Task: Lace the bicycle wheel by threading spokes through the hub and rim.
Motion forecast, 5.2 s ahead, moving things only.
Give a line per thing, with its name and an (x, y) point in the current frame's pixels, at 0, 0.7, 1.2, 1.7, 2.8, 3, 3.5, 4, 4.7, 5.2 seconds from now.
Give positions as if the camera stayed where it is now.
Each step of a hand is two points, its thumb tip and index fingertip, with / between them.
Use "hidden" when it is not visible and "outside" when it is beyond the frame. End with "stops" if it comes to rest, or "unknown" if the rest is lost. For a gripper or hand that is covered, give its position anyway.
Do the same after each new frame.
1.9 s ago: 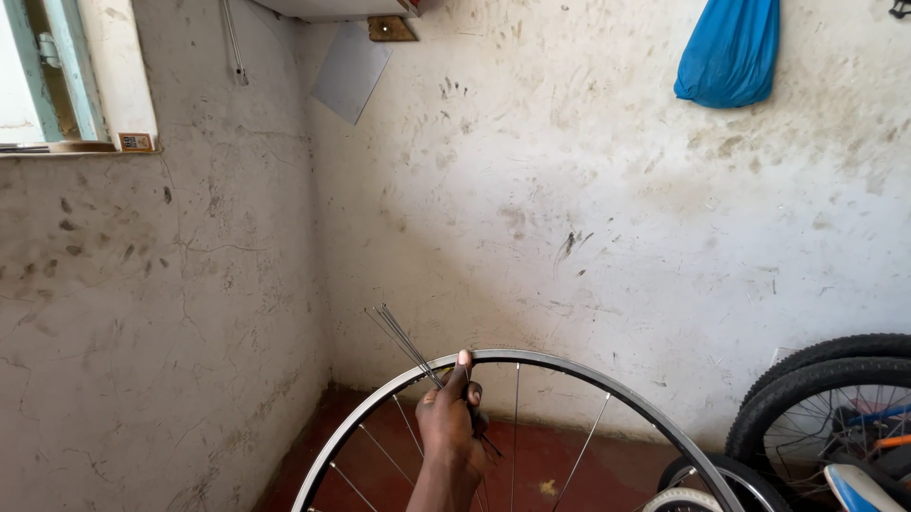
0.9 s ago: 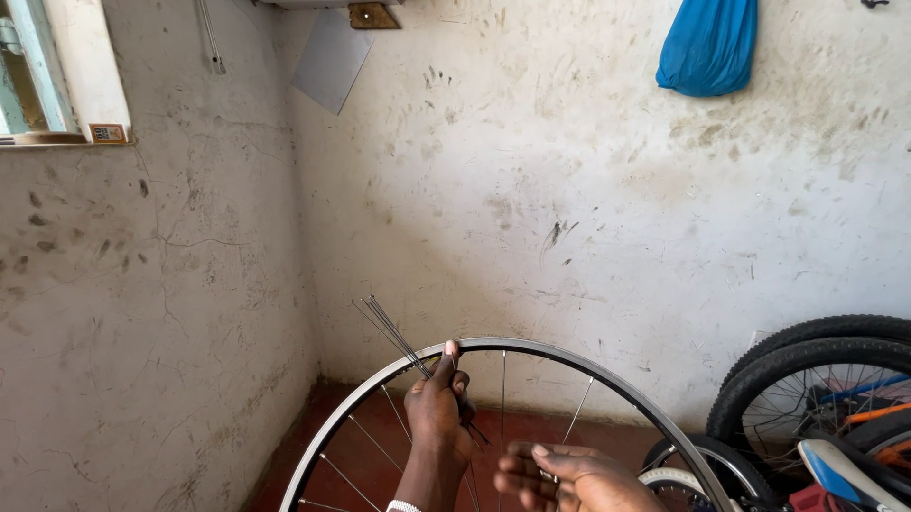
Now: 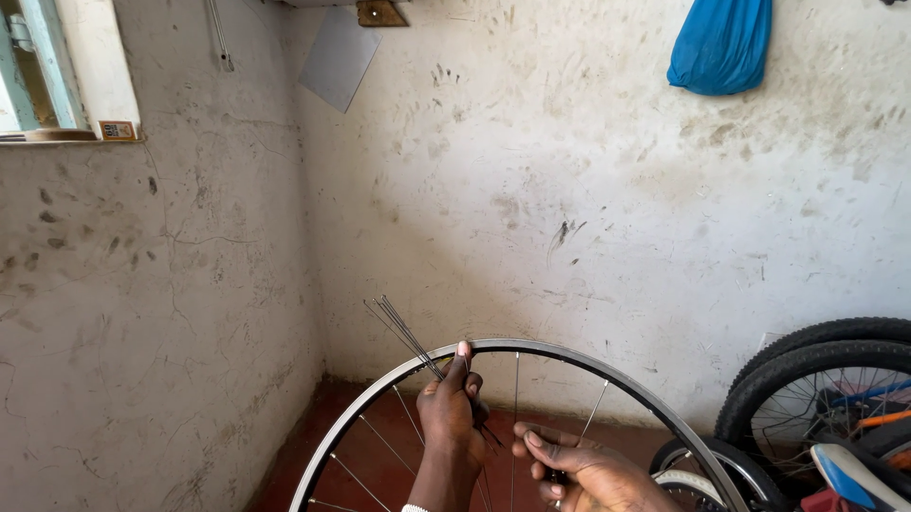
bicycle wheel with silver rim: (515, 458) (519, 454) (526, 452) (534, 448) (538, 452) stops
small spoke nipple: hidden (524, 389) (504, 335) (490, 339) stops
left hand: (463, 344)/(474, 345) (466, 345)/(480, 349) (472, 350)/(481, 357) (477, 349)/(490, 352) stops
right hand: (534, 440)/(519, 430) (528, 389)/(519, 392) (510, 333)/(502, 333) (494, 341)/(492, 338) (496, 344)/(489, 347) (494, 344)/(487, 349) stops

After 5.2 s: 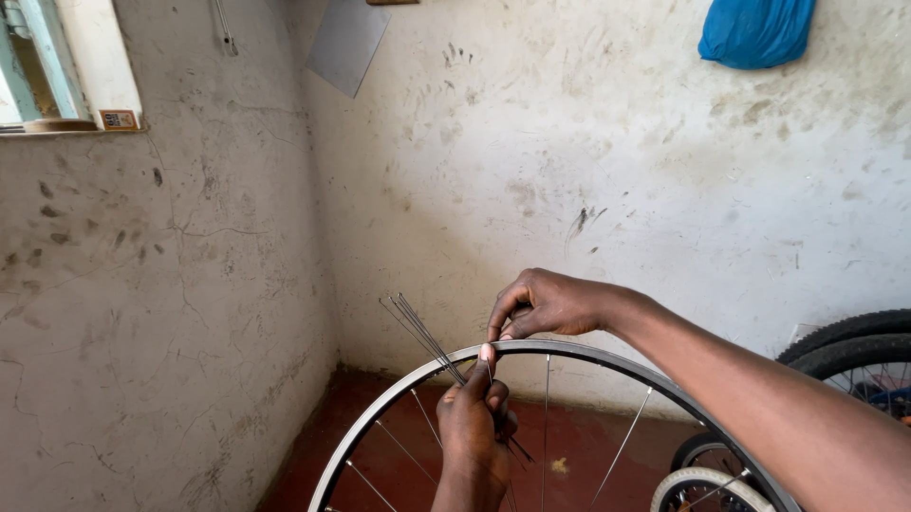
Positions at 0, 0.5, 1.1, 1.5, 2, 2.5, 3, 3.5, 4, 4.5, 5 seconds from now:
bunch of metal spokes: (440, 354) (440, 354) (439, 352) (440, 351) (439, 353) (439, 353) (433, 357) (455, 350) (455, 351) (451, 341) (448, 333)
small spoke nipple: (497, 338) (505, 339) (498, 338) (496, 339) (495, 342) (495, 343) (496, 348) (497, 353) (498, 358) (491, 358) hidden
left hand: (486, 345)/(501, 345) (487, 349)/(501, 348) (489, 348)/(504, 345) (488, 349)/(504, 342) (487, 350)/(503, 351) (486, 347)/(503, 351) (481, 366)/(494, 363) (491, 368)/(506, 364) (492, 366)/(504, 363) (499, 364)/(499, 368) (494, 353)/(493, 361)
right hand: (501, 339)/(491, 344) (509, 341)/(500, 344) (497, 333)/(501, 339) (500, 338)/(494, 343) (498, 339)/(491, 347) (510, 340)/(496, 346) (500, 362)/(498, 350) (497, 363)/(499, 348) (500, 361)/(496, 349) (494, 342)/(492, 342) (493, 337)/(488, 350)

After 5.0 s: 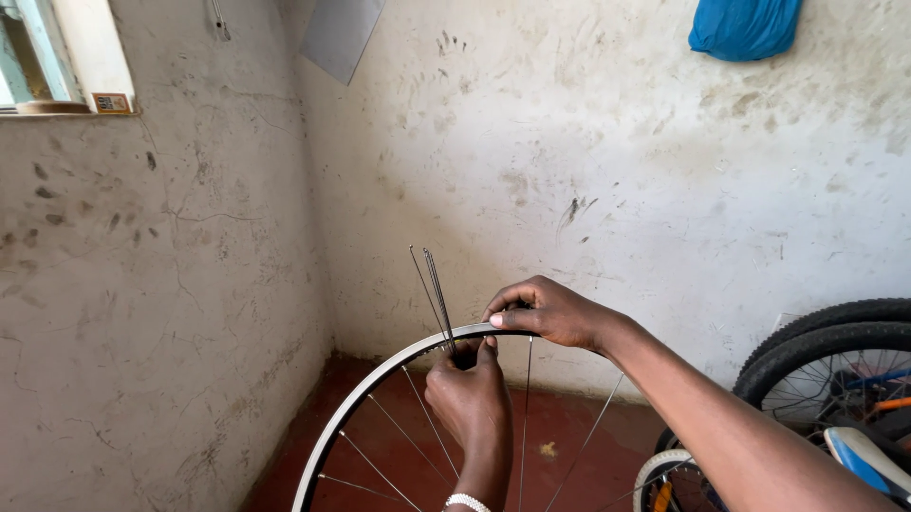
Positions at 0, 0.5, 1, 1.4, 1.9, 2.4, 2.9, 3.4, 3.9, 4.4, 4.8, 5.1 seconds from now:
bunch of metal spokes: (444, 319) (452, 318) (460, 313) (459, 316) (471, 314) (478, 307) (494, 306) (497, 304) (501, 309) (497, 311) (503, 304) (507, 304)
left hand: (489, 339)/(487, 346) (478, 341)/(501, 350) (483, 342)/(490, 338) (483, 343)/(479, 344) (482, 350)/(485, 353) (476, 350)/(488, 374) (481, 355)/(490, 372) (483, 355)/(480, 355) (488, 353)/(477, 346) (490, 356)/(477, 351) (481, 358)/(488, 365) (485, 358)/(480, 358)

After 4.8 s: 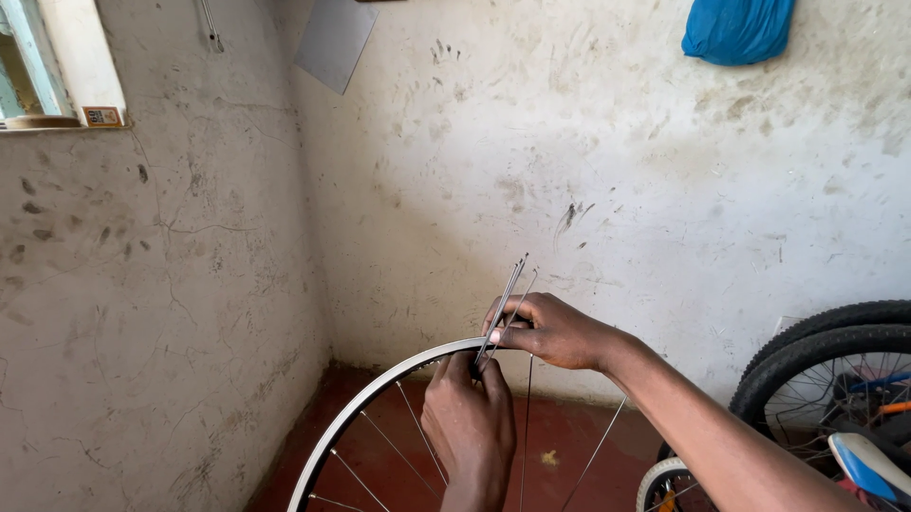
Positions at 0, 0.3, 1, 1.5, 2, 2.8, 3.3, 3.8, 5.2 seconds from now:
bunch of metal spokes: (500, 313) (504, 312) (504, 310) (496, 312) (467, 312) (489, 311) (461, 319) (463, 328) (416, 355)
left hand: (479, 367)/(486, 375) (483, 367)/(478, 367) (482, 362)/(485, 377) (487, 365)/(484, 375) (479, 365)/(490, 366) (483, 362)/(487, 374) (487, 359)/(482, 362) (472, 373)/(483, 388) (422, 397)/(441, 405)
right hand: (488, 336)/(486, 346) (485, 338)/(484, 343) (488, 338)/(484, 342) (487, 336)/(490, 349) (490, 335)/(491, 345) (489, 336)/(489, 348) (489, 335)/(490, 342) (486, 336)/(490, 344) (519, 297)/(525, 316)

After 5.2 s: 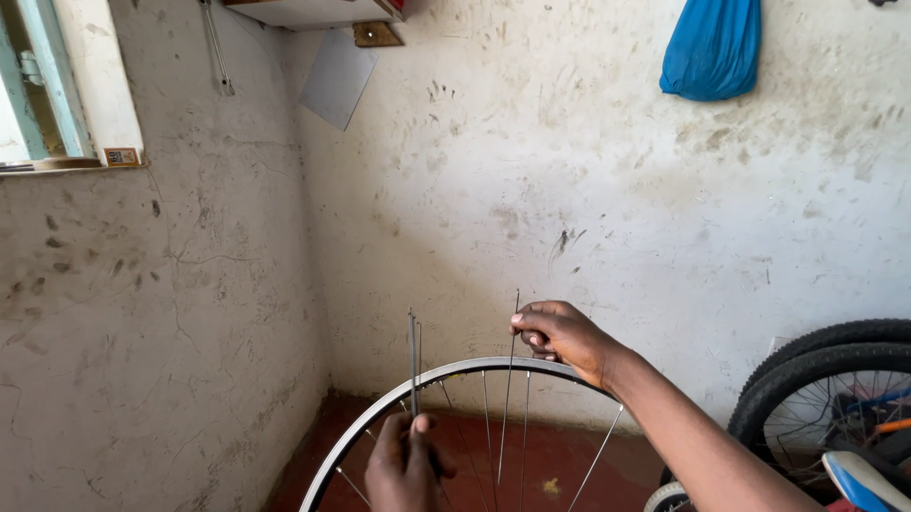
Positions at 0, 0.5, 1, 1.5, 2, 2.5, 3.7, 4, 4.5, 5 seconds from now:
bicycle wheel with silver rim: (521, 466) (511, 480) (511, 484) (501, 489) (492, 480) (493, 480) (493, 481) (496, 477) (498, 478) (503, 483)
bunch of metal spokes: (416, 377) (445, 418) (471, 455) (448, 432) (443, 429) (447, 429) (448, 430) (449, 431) (451, 429) (456, 429)
single metal spoke: (508, 387) (509, 370) (550, 309) (535, 417) outside outside outside (492, 500) outside outside
right hand: (514, 319)/(519, 337) (532, 307)/(530, 314) (618, 343)/(625, 347) (600, 474)/(536, 475) outside outside outside (493, 486)/(479, 503) (492, 511)/outside (522, 451)/(525, 470)

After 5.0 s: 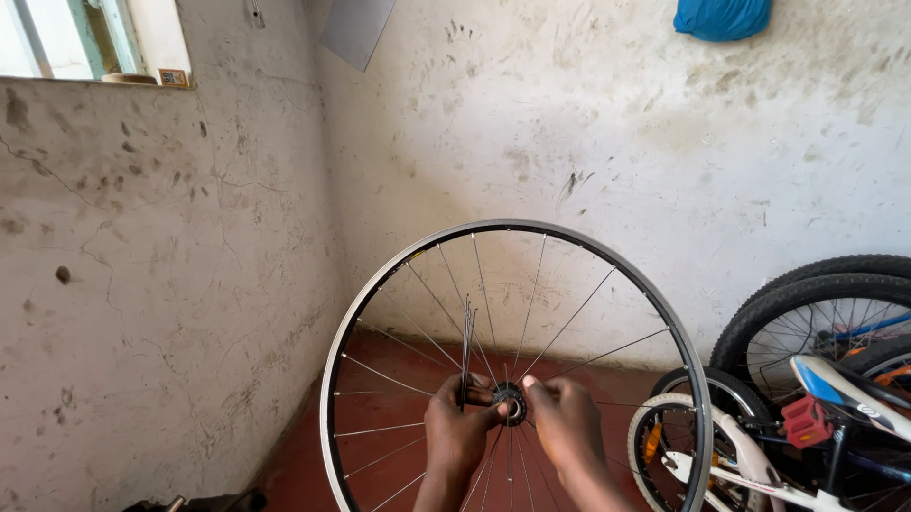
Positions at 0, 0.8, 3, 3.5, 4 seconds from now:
bicycle wheel with silver rim: (510, 402) (517, 410) hidden (503, 415) (493, 414)
bunch of metal spokes: (467, 356) (471, 362) hidden hidden (375, 360)
handful of spoke nipples: hidden hidden (548, 290) (532, 308) hidden
right hand: (528, 377)/(530, 396) (506, 359)/(512, 391) (532, 269)/(521, 274) (517, 301)/(506, 303) (502, 299)/(506, 296)

